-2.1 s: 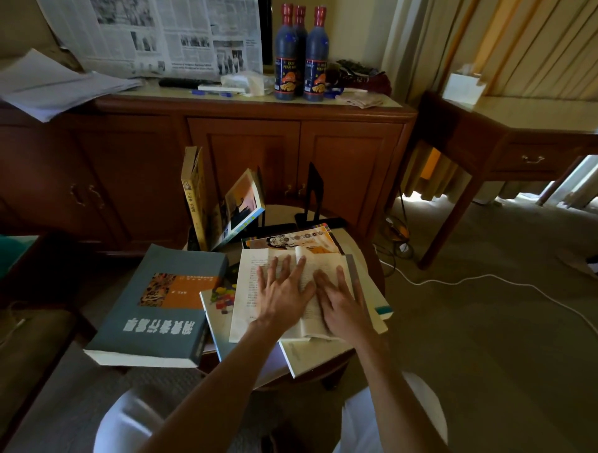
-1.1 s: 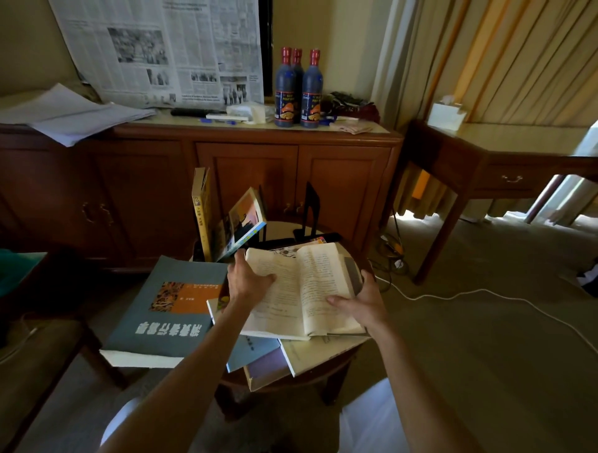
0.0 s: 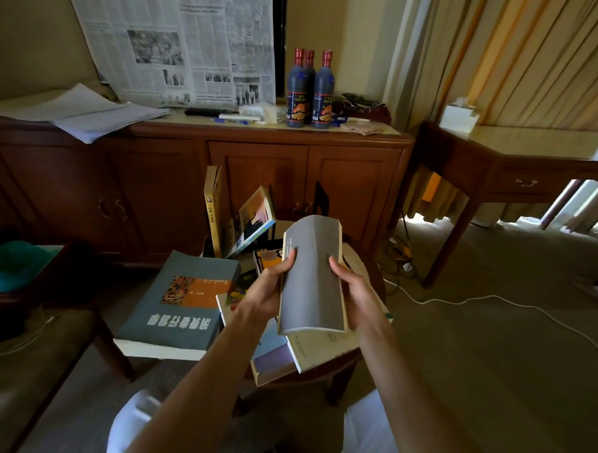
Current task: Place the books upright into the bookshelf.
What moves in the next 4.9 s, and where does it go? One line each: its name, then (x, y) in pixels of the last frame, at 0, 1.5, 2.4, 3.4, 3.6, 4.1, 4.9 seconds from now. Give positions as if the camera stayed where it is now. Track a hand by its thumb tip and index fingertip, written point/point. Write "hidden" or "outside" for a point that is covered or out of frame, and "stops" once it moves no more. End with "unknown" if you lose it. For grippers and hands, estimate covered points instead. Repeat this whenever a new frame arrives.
grey paperback book: (313, 276) (300, 275) (297, 199) (248, 183) (235, 182) (215, 188) (215, 190)
book with light blue spine: (251, 222) (251, 222) (258, 214) (220, 204) (218, 203) (211, 199) (207, 186)
left hand: (302, 255)/(316, 263) (294, 273)/(305, 261) (274, 206)/(266, 196) (217, 211)/(218, 183) (223, 217)/(221, 184) (219, 222)/(216, 187) (221, 223)/(222, 192)
right hand: (325, 262)/(317, 266) (324, 249)/(321, 256) (303, 217)/(302, 221) (259, 203)/(257, 215) (243, 200)/(247, 198) (218, 249)/(216, 222) (219, 246)/(227, 237)

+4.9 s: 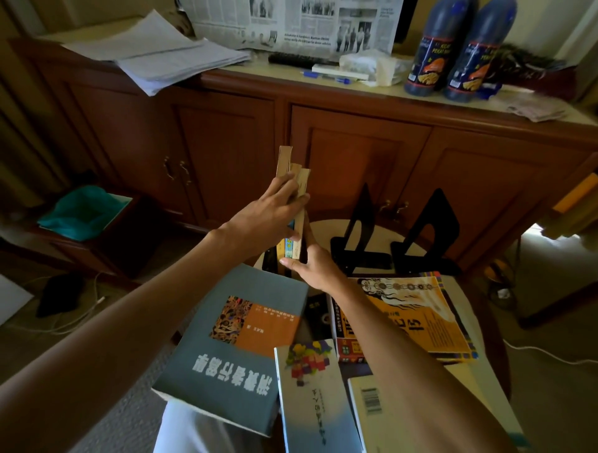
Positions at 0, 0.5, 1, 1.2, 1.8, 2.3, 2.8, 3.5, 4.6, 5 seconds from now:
grey paperback book: (301, 215) (306, 217) (383, 284) (383, 284) (383, 284) (383, 284) (383, 284) (383, 284) (376, 229) (367, 216)
book with light blue spine: (292, 217) (293, 229) (371, 412) (371, 412) (371, 412) (371, 412) (371, 412) (371, 412) (348, 271) (346, 242)
large teal textbook with orange band: (238, 344) (238, 344) (245, 340) (241, 341) (243, 288) (323, 313) (420, 350) (428, 355) stops
left hand: (296, 239)/(303, 194) (307, 237)/(307, 187) (252, 313)/(229, 271) (245, 325)/(212, 298) (227, 274)/(205, 231) (305, 302)/(289, 290) (317, 322)/(323, 317) (247, 305)/(221, 295) (359, 250)/(377, 220) (355, 252)/(371, 230)
right hand: (286, 261)/(298, 244) (285, 258)/(306, 223) (297, 284)/(317, 255) (275, 324)/(301, 299) (283, 280)/(298, 266) (372, 283)/(381, 266) (473, 331)/(464, 324) (333, 336)/(326, 313) (436, 319)/(459, 319) (429, 297)/(445, 288)

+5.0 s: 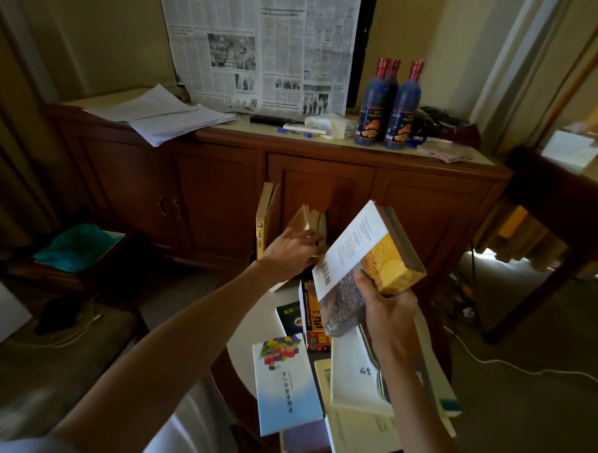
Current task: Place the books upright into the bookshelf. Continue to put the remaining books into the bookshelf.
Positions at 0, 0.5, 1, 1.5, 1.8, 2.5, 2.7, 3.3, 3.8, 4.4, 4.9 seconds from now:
grey paperback book: (320, 227) (272, 239) (271, 236) (270, 236) (269, 235) (270, 236) (271, 236) (270, 239) stops
book with light blue spine: (300, 240) (260, 239) (262, 235) (261, 236) (261, 236) (262, 236) (263, 236) (263, 240) stops
large teal textbook with orange band: (378, 364) (378, 364) (378, 364) (378, 364) (378, 364) (378, 364) (378, 364) (378, 364) (378, 364) (365, 343) (352, 336)
thick yellow and mottled purple book: (366, 268) (294, 230) (276, 231) (278, 233) (279, 234) (281, 235) (282, 236) (282, 239) (284, 244) stops
left hand: (315, 259)/(328, 242) (264, 238)/(274, 235) (271, 252)/(279, 212) (266, 241)/(270, 219) (263, 239)/(267, 227) (259, 240)/(268, 223) (263, 241)/(271, 223) (261, 241)/(273, 221) (322, 313)/(319, 300) (340, 340)/(328, 320) (330, 338)/(318, 308)
right hand: (358, 275)/(368, 268) (297, 240)/(302, 246) (273, 275)/(271, 248) (272, 277)/(276, 265) (271, 278)/(277, 265) (269, 276)/(280, 258) (271, 277)/(280, 263) (267, 275)/(277, 263) (343, 275)/(351, 261) (380, 341)/(402, 322) (363, 332)/(385, 309)

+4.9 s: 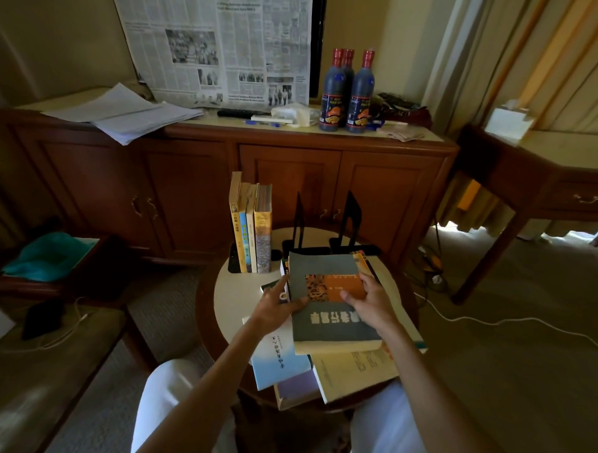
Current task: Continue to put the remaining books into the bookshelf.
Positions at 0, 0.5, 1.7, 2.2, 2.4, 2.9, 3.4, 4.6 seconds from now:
large teal textbook with orange band: (332, 301) (297, 297) (231, 313) (229, 305) (227, 307) (242, 305) stops
pale yellow paperback book: (355, 362) (355, 362) (355, 362) (355, 362) (355, 362) (363, 347) (364, 360) (213, 305)
left hand: (312, 301)/(299, 279) (279, 293)/(269, 276) (213, 317)/(208, 301) (207, 307)/(202, 292) (198, 307)/(201, 296) (271, 308)/(274, 289) (325, 348)/(321, 323) (202, 305)/(191, 313)
right hand: (340, 293)/(357, 273) (309, 286)/(330, 270) (259, 303)/(266, 282) (329, 304)/(343, 282) (339, 307)/(354, 284) (381, 323)/(397, 340) (382, 344)/(407, 341) (224, 326)/(240, 320)

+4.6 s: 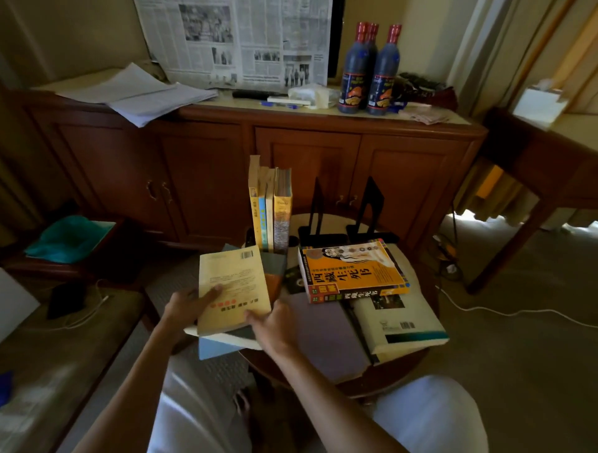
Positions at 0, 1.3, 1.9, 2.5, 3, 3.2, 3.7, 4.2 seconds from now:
golden yellow book with dark blue spine: hidden (396, 338) (405, 354) (411, 385) (408, 383) (410, 385) (437, 432) (360, 317)
white book with teal stripe: (394, 313) (410, 294) (412, 316) (406, 309) stops
left hand: (221, 290)/(210, 298) (393, 344)/(375, 296) (420, 376)/(394, 327) (401, 346)/(391, 312) (395, 394)/(401, 407) (401, 401)/(404, 401) (414, 445)/(418, 433) (336, 313)/(340, 291)
right hand: (244, 311)/(259, 305) (408, 302)/(437, 303) (428, 364)/(435, 361) (435, 398)/(439, 395) (445, 384)/(442, 389) (440, 390)/(435, 388) outside (390, 351)/(387, 333)

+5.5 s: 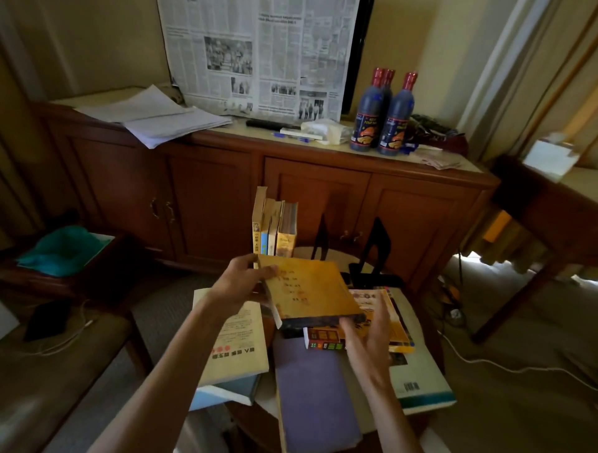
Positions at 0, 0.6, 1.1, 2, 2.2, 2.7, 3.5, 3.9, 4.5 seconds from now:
golden yellow book with dark blue spine: (308, 291) (320, 256) (302, 232) (311, 252) stops
purple hardcover book: (315, 394) (315, 394) (315, 394) (315, 394) (315, 394) (316, 405) stops
small black book: (292, 322) (292, 322) (292, 322) (292, 322) (292, 322) (292, 322) (307, 320) (311, 310) (343, 291)
orange book with black Chinese title: (364, 322) (364, 322) (364, 322) (364, 322) (364, 322) (364, 322) (383, 330) (401, 335) (410, 339)
left hand: (275, 269)/(274, 264) (261, 282)/(250, 273) (256, 301)/(240, 279) (260, 315)/(264, 310) (298, 376)/(299, 359) (337, 440)/(326, 392) (303, 336)/(302, 324) (303, 323)/(307, 314) (333, 279)/(340, 273)
right hand: (340, 311)/(375, 288) (317, 279)/(325, 283) (292, 265)/(291, 263) (306, 288)/(313, 271) (336, 346)/(337, 330) (332, 395)/(340, 371) (356, 366)/(366, 349) (369, 369)/(381, 352) (347, 299)/(369, 278)

